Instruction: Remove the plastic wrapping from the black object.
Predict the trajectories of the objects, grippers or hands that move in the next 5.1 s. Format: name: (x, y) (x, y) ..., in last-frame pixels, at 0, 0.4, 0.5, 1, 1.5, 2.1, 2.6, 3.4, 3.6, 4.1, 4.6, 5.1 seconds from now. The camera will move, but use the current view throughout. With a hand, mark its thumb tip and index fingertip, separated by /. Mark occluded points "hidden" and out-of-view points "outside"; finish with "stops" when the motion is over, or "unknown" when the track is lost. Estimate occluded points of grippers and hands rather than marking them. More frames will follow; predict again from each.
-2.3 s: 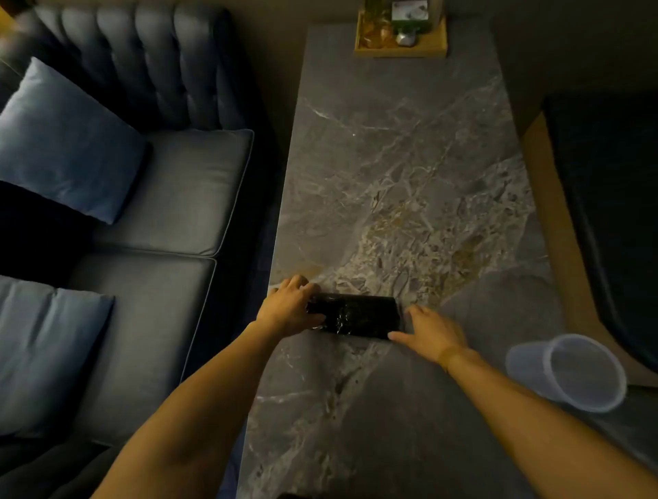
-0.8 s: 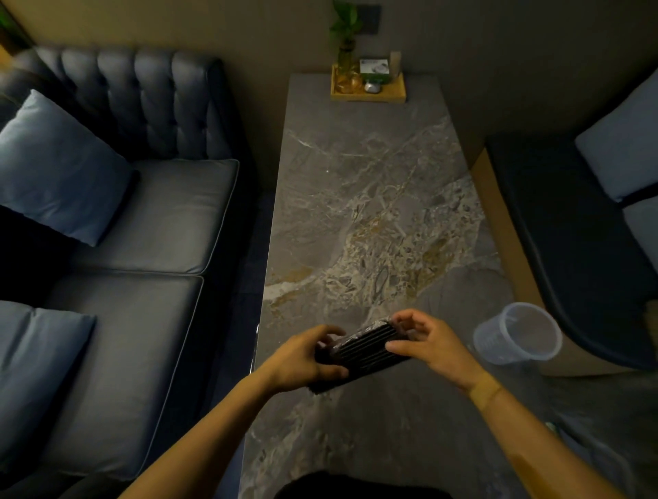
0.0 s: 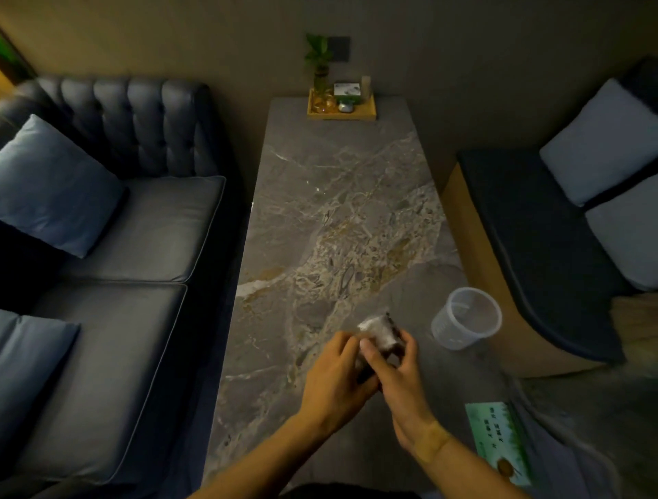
bundle of black straws: (378, 352) (414, 405) (433, 416) (431, 428) (422, 422) (383, 391) (374, 390) (368, 381) (368, 381) (377, 367) (386, 372) (378, 351)
clear plastic wrapper: (378, 340) (415, 401) (433, 413) (431, 421) (415, 404) (386, 375) (375, 376) (374, 372) (383, 374) (397, 374) (395, 380) (390, 366)
left hand: (387, 376)/(379, 341) (390, 377)/(398, 341) (389, 369)/(398, 332) (388, 346)/(391, 341) (353, 305)/(363, 317) (373, 333)/(376, 329) (391, 348)/(398, 339) (374, 338)/(383, 334) (364, 329)/(370, 329) (370, 317)/(379, 321) (388, 339)/(382, 330) (356, 330)/(361, 330)
right hand: (368, 343)/(385, 327) (411, 347)/(407, 333) (410, 349)/(402, 335) (409, 407)/(394, 347) (403, 411)/(385, 354) (389, 379)/(407, 326) (386, 343)/(394, 327) (418, 337)/(412, 320) (424, 332)/(421, 330) (408, 337)/(402, 330) (388, 347)/(388, 345) (409, 329)/(412, 337)

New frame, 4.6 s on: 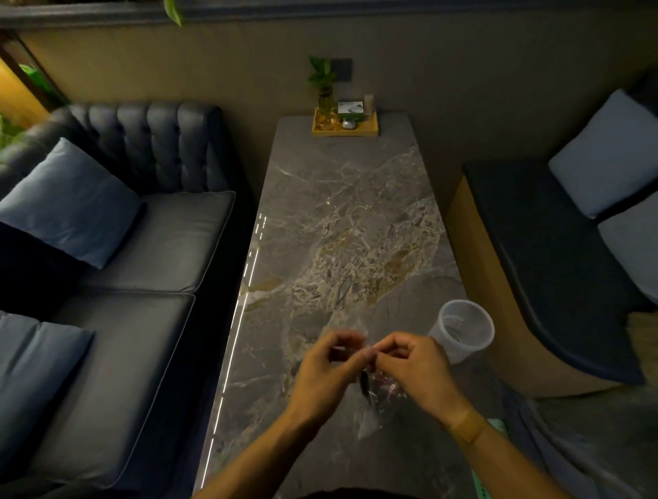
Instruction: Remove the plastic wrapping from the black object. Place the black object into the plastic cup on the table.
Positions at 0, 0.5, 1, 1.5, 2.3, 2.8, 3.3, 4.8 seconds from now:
bundle of black straws: (366, 381) (359, 361) (367, 361) (398, 367) (375, 371) (370, 354) (367, 320) (405, 293)
clear plastic wrapper: (374, 389) (370, 375) (376, 378) (420, 398) (368, 377) (372, 356) (391, 329) (438, 285)
left hand: (369, 348)/(364, 339) (339, 339)/(343, 339) (350, 343)/(353, 344) (405, 373)/(409, 377) (319, 419)/(322, 388) (307, 376)/(310, 366) (306, 325)/(313, 321) (382, 237)/(383, 236)
right hand: (369, 356)/(369, 354) (391, 339)/(393, 347) (410, 328)/(425, 328) (388, 329)/(413, 349) (376, 340)/(380, 347) (439, 313)/(440, 319) (485, 301)/(479, 302) (516, 298)/(511, 299)

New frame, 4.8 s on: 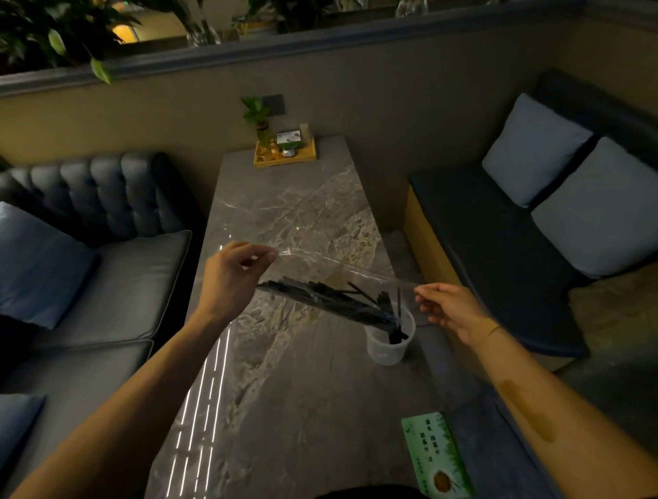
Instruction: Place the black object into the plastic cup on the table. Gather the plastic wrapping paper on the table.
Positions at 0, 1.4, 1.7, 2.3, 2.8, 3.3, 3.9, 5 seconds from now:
bundle of black straws: (334, 303) (383, 312) stops
clear plastic wrapper: (339, 290) (364, 278) (366, 274) (377, 260) (379, 248) (283, 237) (227, 398) (208, 458)
left hand: (273, 254)/(276, 252) (342, 219)/(341, 220) (348, 214)/(347, 214) (372, 203)/(367, 206) (373, 185)/(370, 187) (225, 179)/(220, 180) (142, 404)/(142, 412) outside
right hand: (419, 291)/(414, 293) (430, 317)/(426, 319) (432, 318)/(428, 319) (439, 319)/(433, 319) (432, 310)/(427, 310) (388, 273)/(382, 276) (289, 356)/(289, 353) (239, 471)/(255, 430)

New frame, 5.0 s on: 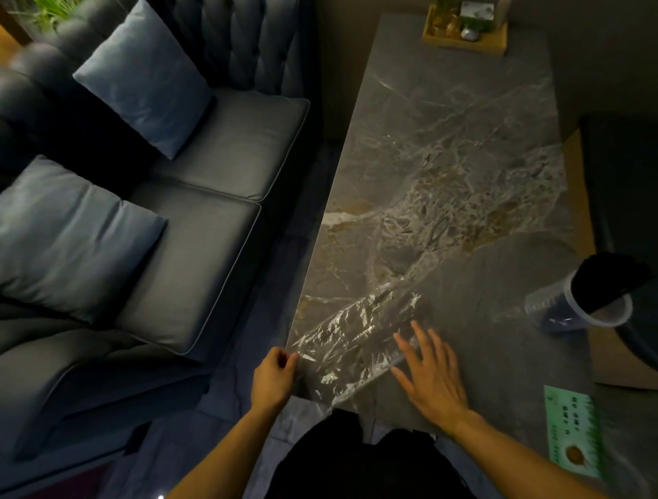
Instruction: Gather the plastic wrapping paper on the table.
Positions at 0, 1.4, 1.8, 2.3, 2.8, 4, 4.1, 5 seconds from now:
bundle of black straws: (598, 286) (598, 286) (598, 286) (598, 286) (598, 282) (594, 283) (600, 286) (584, 289)
clear plastic wrapper: (355, 342) (378, 318) stops
left hand: (295, 353)/(292, 364) (396, 364)/(393, 356) (467, 366)/(461, 346) (566, 315)/(548, 275) (634, 280)/(606, 235) (640, 272)/(603, 269) (637, 269)/(600, 260) (643, 298)/(600, 251)
right hand: (392, 367)/(400, 336) (473, 395)/(473, 387) (587, 420)/(577, 408) (650, 355)/(646, 314) (589, 305)/(601, 261) (581, 303)/(582, 262) (584, 305)/(585, 264) (563, 307)/(563, 271)

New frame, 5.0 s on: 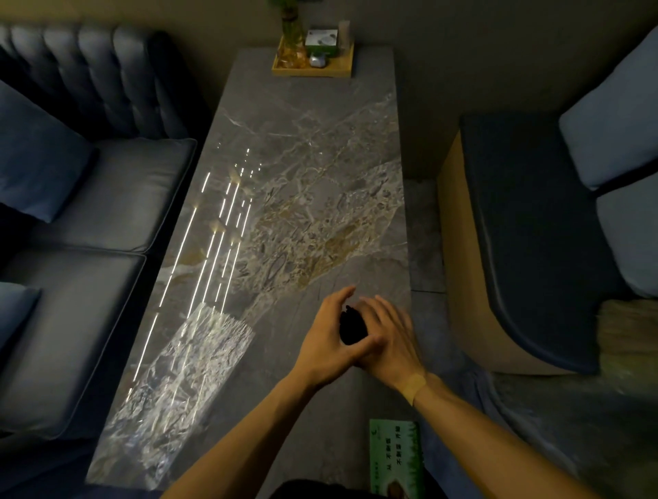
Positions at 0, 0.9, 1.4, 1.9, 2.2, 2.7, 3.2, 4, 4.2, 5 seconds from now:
bundle of black straws: (354, 326) (361, 336) (365, 335) (365, 335) (363, 334) (369, 331) stops
left hand: (384, 334)/(361, 286) (360, 310)/(363, 286) (347, 357)/(345, 324) (348, 351)/(345, 330) (344, 360)/(342, 338) (305, 415)/(299, 387) (258, 490)/(253, 459) outside/(98, 469) (86, 479)/(95, 447) (132, 398)/(139, 387)
right hand: (345, 345)/(354, 304) (346, 353)/(360, 312) (354, 355)/(365, 307) (357, 350)/(364, 313) (359, 358)/(371, 309) (430, 406)/(435, 378) (377, 474)/(375, 442) (211, 448)/(228, 421) (199, 443)/(223, 416) (203, 394)/(217, 385)

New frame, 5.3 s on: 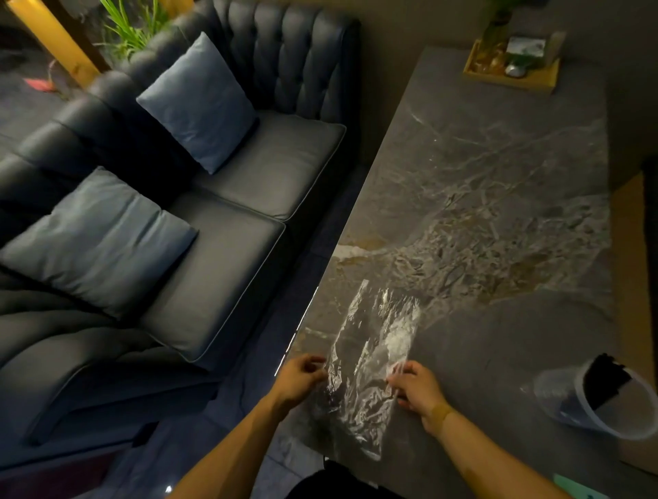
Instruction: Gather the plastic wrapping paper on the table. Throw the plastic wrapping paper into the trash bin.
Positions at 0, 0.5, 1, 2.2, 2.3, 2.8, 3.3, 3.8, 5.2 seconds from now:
clear plastic wrapper: (370, 365) (386, 384) (437, 457) outside hidden hidden hidden hidden hidden
left hand: (325, 374)/(325, 363) (350, 391)/(348, 392) (388, 443)/(386, 432) outside outside unknown
right hand: (389, 380)/(391, 374) (409, 402)/(411, 394) outside unknown

